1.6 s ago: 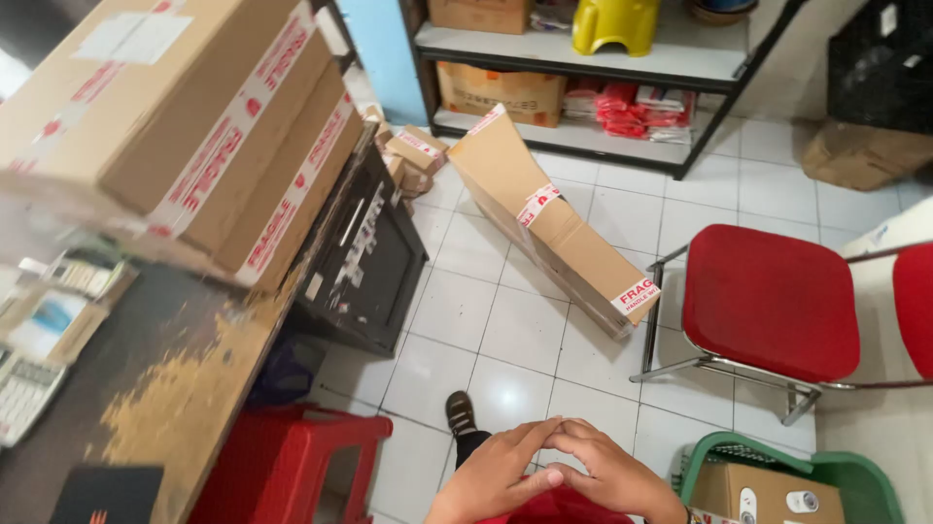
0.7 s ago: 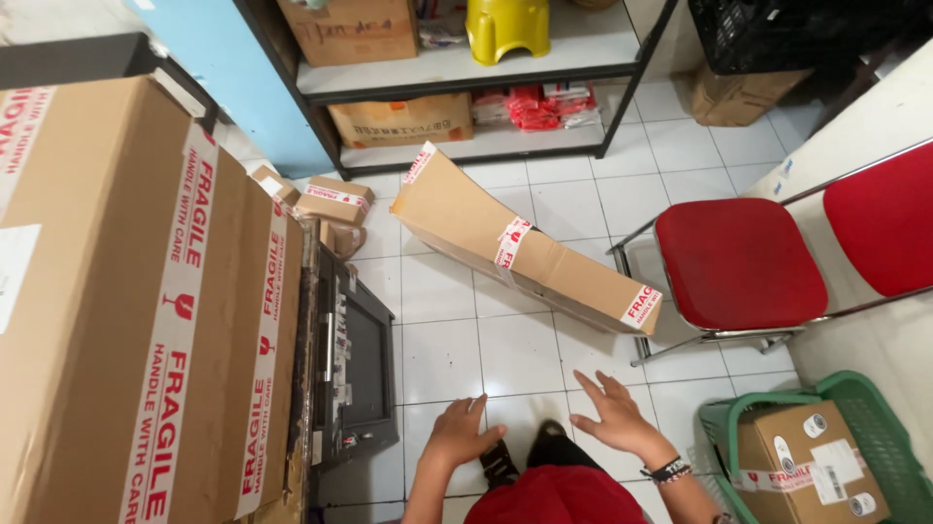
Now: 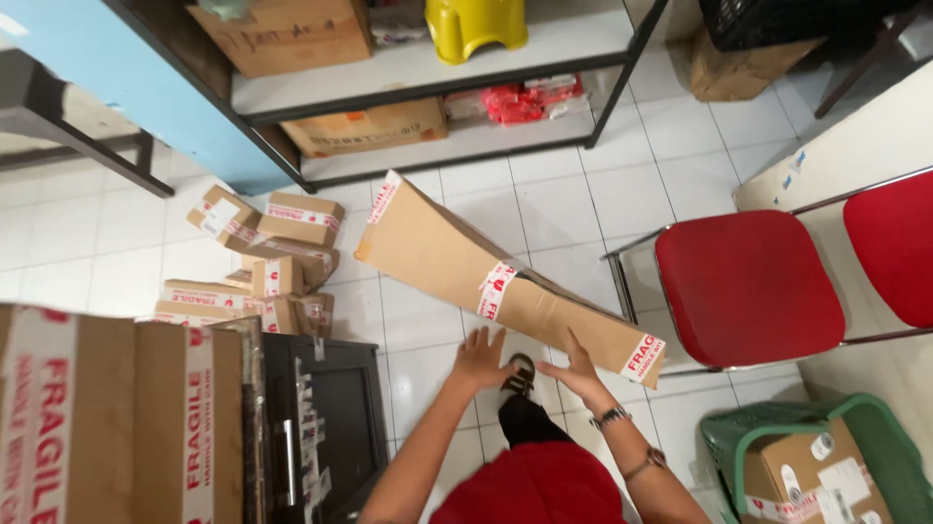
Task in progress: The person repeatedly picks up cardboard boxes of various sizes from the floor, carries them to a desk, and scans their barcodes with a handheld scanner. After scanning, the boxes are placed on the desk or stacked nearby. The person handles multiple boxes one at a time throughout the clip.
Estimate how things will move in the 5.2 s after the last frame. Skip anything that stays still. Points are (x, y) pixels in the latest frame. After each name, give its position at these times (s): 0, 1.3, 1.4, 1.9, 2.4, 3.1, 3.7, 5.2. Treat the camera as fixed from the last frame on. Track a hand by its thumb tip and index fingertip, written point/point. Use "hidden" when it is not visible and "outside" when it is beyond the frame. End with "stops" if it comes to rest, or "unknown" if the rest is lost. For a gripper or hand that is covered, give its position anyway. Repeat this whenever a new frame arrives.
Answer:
large Piaggio Vespa cardboard box: (499, 291) (480, 265) (482, 252) (482, 228) (501, 242) (491, 157) (467, 139) (496, 377)
left hand: (516, 370)/(500, 327) (470, 234)/(434, 219) (465, 215)/(414, 211) (422, 226)/(384, 258) (429, 258)/(417, 304) (442, 194)/(396, 196) (598, 86)/(552, 44) outside/(526, 484)
right hand: (534, 363)/(562, 321) (538, 286)/(531, 318) (526, 278)/(514, 304) (518, 243)/(546, 292) (538, 239)/(600, 275) (519, 176)/(589, 181) (504, 222)/(532, 197) (446, 241)/(461, 245)

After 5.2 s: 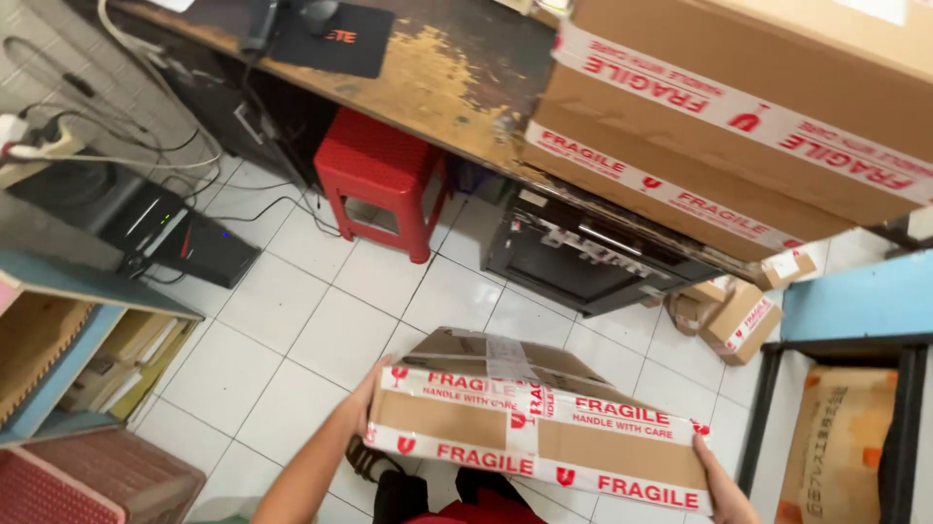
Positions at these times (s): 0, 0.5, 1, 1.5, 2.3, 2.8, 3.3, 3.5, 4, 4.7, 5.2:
large Piaggio Vespa cardboard box: (528, 410) (370, 379) (227, 329) (208, 323) (216, 288) (216, 288) (216, 288) (216, 288) (211, 345) (198, 372) (171, 363)
black handheld barcode scanner: (259, 23) (259, 23) (259, 23) (259, 23) (272, 20) (243, 47) (315, 206) (353, 237) (361, 263) (350, 267) (346, 269)
left hand: (388, 353)/(420, 385) (268, 310)/(250, 307) (242, 348)/(170, 330) (245, 312)/(173, 305) (313, 149)/(297, 129) (327, 175)/(314, 157) (339, 258)/(335, 248) (296, 294)/(275, 281) (175, 405)/(77, 434) (142, 470)/(53, 504) (219, 425)/(178, 424)
right hand: (697, 436)/(674, 446) (487, 430)/(507, 410) (317, 415)/(353, 388) (308, 225)/(312, 219) (276, 84)/(315, 81) (276, 95)/(279, 100) (343, 245)/(344, 245) (367, 267)/(372, 272) (376, 286)/(374, 288) (363, 286)/(363, 289) (362, 291)/(364, 292)

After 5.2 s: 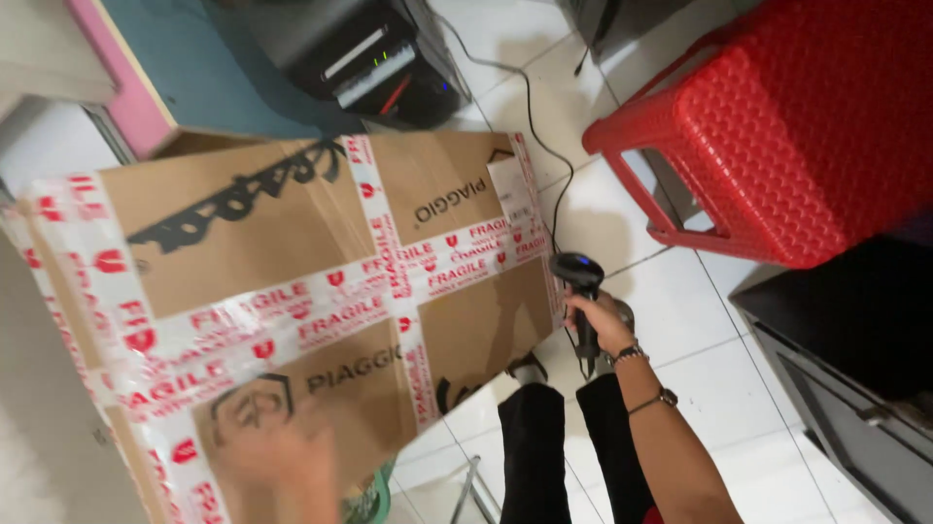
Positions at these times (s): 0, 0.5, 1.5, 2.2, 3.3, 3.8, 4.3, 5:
large Piaggio Vespa cardboard box: (306, 306) (334, 324) (336, 330) (162, 462) (242, 447) (345, 422) stops
black handheld barcode scanner: (580, 294) (573, 290) (592, 307) (326, 436) (456, 336) outside outside outside
left hand: (321, 417)/(279, 397) (493, 327)/(483, 293) (501, 324)/(486, 309) (219, 452)/(174, 444) (333, 468)/(215, 460) unknown
right hand: (569, 299)/(568, 297) (562, 294)/(562, 291) (583, 317)/(589, 306) (369, 426)/(371, 392) (508, 334)/(502, 287) outside outside outside

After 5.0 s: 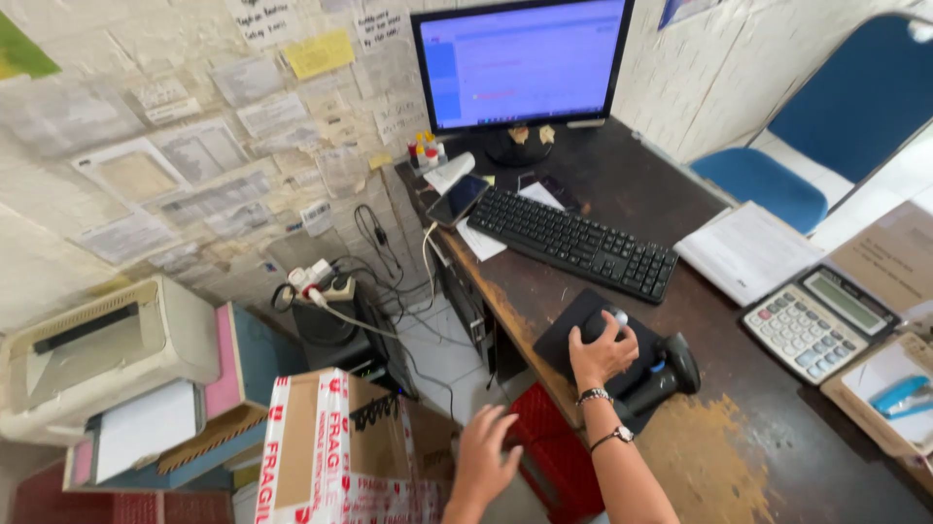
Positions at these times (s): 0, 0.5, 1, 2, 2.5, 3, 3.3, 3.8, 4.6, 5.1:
left hand: (515, 451)/(510, 418) (557, 447)/(560, 405) (533, 490)/(538, 452) outside outside unknown
right hand: (577, 331)/(604, 315) (588, 335)/(605, 318) (537, 404)/(565, 383) outside outside outside outside outside outside outside

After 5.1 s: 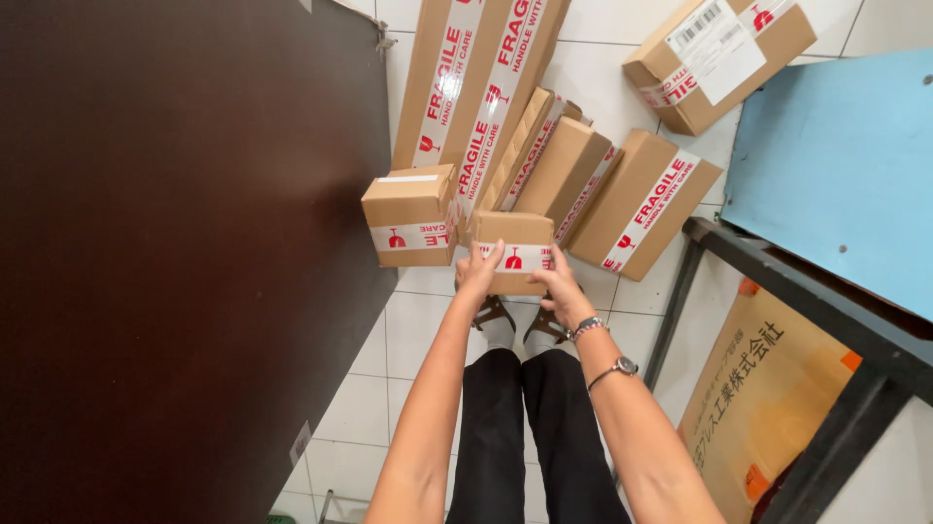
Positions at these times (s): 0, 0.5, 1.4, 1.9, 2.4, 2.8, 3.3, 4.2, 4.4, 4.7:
small cardboard box with fragile tape and label: (512, 253) (512, 234) (535, 232) (545, 242) (567, 258) (596, 379) (528, 489) outside outside outside
small cardboard box with fragile tape and label: (410, 217) (410, 217) (410, 217) (385, 186) (419, 271) (412, 398) outside hidden outside outside
left hand: (496, 245)/(475, 242) (447, 245)/(484, 250) (460, 242)/(446, 206) (452, 221)/(362, 183) (441, 296)/(401, 260) (361, 385)/(414, 367) outside/(293, 462) outside outside outside
right hand: (533, 274)/(556, 244) (530, 256)/(550, 226) (560, 264)/(586, 226) (572, 270)/(585, 244) (612, 304)/(589, 273) (669, 443)/(635, 381) outside/(601, 481) outside outside outside

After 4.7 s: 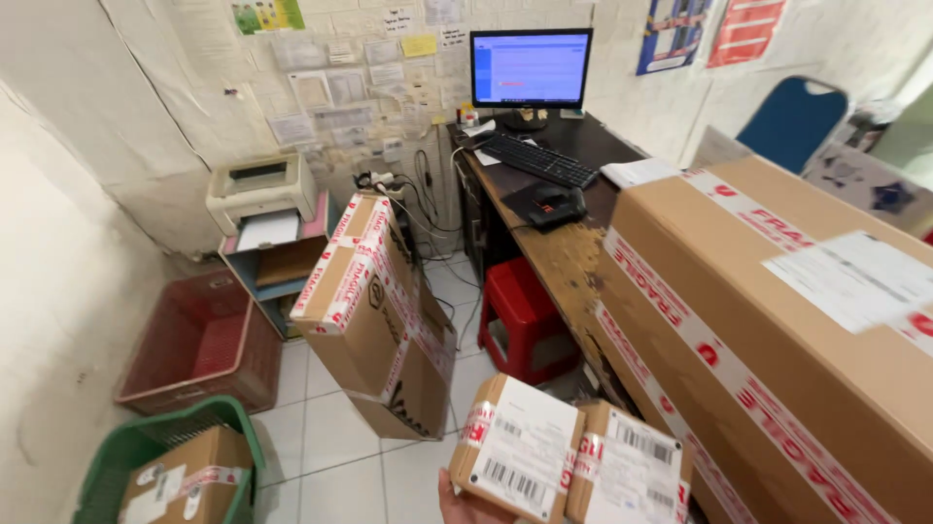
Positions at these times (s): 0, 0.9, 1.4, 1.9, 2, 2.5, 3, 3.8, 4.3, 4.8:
black handheld barcode scanner: (564, 207) (564, 207) (564, 207) (564, 207) (564, 207) (566, 198) (548, 187) (559, 206) (535, 222) (537, 226)
small cardboard box with fragile tape and label: (630, 469) (557, 264) (583, 267) (604, 269) (605, 267) (601, 247) (588, 205) stops
small cardboard box with fragile tape and label: (518, 447) (505, 234) (547, 248) (569, 251) (569, 248) (567, 231) stops
left hand: (437, 461)/(486, 426) (460, 242)/(498, 247) (511, 244)/(537, 255) (530, 244)/(531, 268) (532, 242)/(527, 265) (554, 227)/(558, 202) (542, 214)/(544, 196) (512, 214)/(534, 192) (539, 234)/(533, 247) (542, 243)/(537, 255)
right hand: (633, 472)/(620, 445) (559, 302)/(575, 299) (588, 294)/(598, 306) (604, 296)/(616, 314) (606, 295)/(619, 311) (576, 275)/(614, 287) (557, 231)/(585, 229) (551, 226)/(562, 233) (533, 227)/(530, 236) (535, 230)/(533, 239)

